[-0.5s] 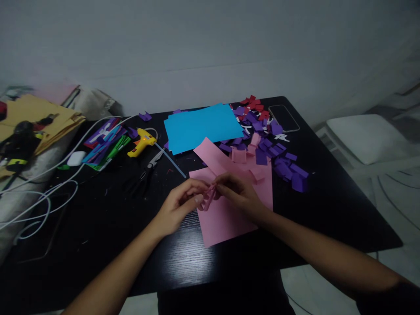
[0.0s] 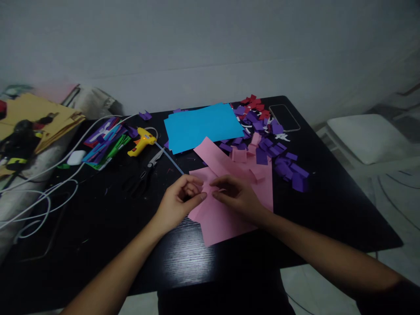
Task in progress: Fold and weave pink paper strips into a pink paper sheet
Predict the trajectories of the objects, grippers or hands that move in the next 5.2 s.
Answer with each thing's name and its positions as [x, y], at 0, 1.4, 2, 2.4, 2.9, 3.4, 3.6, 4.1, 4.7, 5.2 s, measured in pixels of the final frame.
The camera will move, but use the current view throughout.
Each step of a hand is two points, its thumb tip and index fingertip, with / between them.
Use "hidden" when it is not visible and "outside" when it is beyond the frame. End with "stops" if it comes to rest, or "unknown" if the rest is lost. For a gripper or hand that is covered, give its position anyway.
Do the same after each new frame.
small creased pink paper piece: [200, 203] [200, 205] [197, 187] [196, 187] [200, 193] [203, 200] [202, 201] [200, 202] [205, 217] [208, 217]
left hand: [206, 194]/[203, 185] [210, 199]/[204, 190] [196, 188]/[191, 175] [204, 190]/[201, 176] [188, 194]/[198, 179] [197, 193]/[202, 189] [199, 191]/[203, 190] [198, 191]/[203, 190] [201, 204]/[216, 199] [203, 200]/[206, 200]

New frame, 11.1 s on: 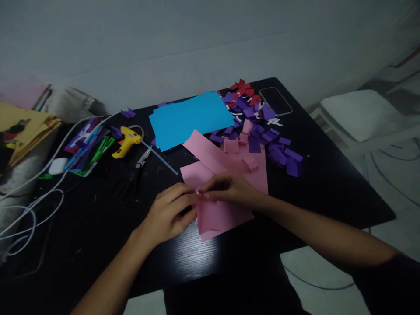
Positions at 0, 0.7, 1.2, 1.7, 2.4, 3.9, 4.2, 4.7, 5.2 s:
small creased pink paper piece: [207, 213] [206, 211] [204, 216] [205, 199] [205, 199] [210, 210] [211, 209] [204, 208] [210, 218]
left hand: [197, 207]/[202, 203] [199, 192]/[197, 198] [202, 196]/[199, 199] [202, 198]/[199, 184] [202, 201]/[202, 182] [199, 192]/[199, 188] [199, 192]/[198, 190] [195, 198]/[198, 190] [198, 208]/[204, 203]
right hand: [203, 198]/[200, 193] [204, 195]/[203, 194] [203, 198]/[204, 195] [200, 194]/[204, 200] [202, 193]/[205, 198] [204, 196]/[200, 190] [204, 194]/[200, 192] [202, 196]/[203, 188] [203, 203]/[202, 193]

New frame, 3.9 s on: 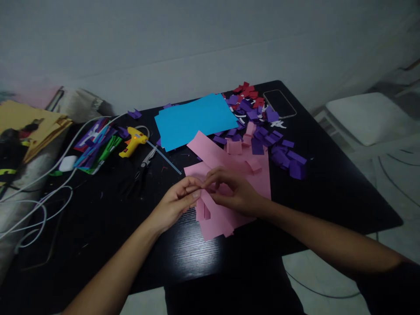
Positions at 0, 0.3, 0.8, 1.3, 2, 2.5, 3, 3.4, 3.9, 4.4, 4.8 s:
left hand: [202, 192]/[203, 188] [203, 192]/[201, 190] [198, 197]/[202, 189] [201, 208]/[207, 203] [201, 206]/[202, 201] [202, 206]/[202, 202] [202, 207]/[207, 199] [202, 207]/[204, 202] [202, 209]/[203, 203] [203, 207]/[206, 204] [202, 207]/[206, 200]
right hand: [207, 196]/[203, 190] [207, 193]/[203, 192] [205, 195]/[206, 188] [206, 202]/[205, 193] stops

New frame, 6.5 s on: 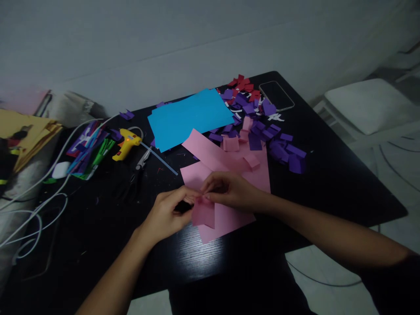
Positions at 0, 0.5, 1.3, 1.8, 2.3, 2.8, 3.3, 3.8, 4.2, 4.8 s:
left hand: [202, 208]/[204, 198] [202, 208]/[203, 201] [198, 201]/[202, 195] [198, 196]/[198, 198] [199, 194]/[198, 199] [200, 193]/[199, 201] [201, 193]/[198, 202] stops

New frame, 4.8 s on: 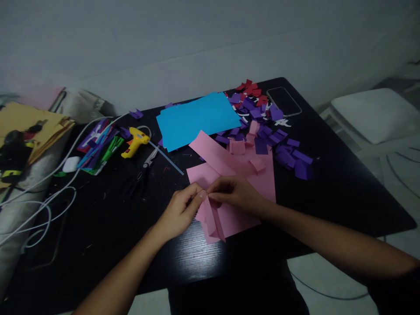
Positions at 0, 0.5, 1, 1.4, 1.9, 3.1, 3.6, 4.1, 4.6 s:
small creased pink paper piece: [211, 217] [214, 213] [209, 215] [208, 209] [199, 214] [211, 213] [206, 217] [207, 219] [209, 219]
left hand: [206, 192]/[202, 204] [204, 194]/[204, 203] [200, 201]/[208, 193] [199, 206]/[205, 198] [205, 206]/[203, 202] [200, 208]/[209, 203] [198, 204]/[206, 201] [200, 204]/[206, 201] [202, 204]/[213, 200]
right hand: [206, 197]/[208, 195] [207, 196]/[209, 193] [207, 193]/[210, 190] [208, 197]/[210, 192] [215, 212]/[204, 212] [224, 210]/[225, 212] [217, 190]/[213, 183] [208, 195]/[213, 199] [207, 193]/[212, 196]

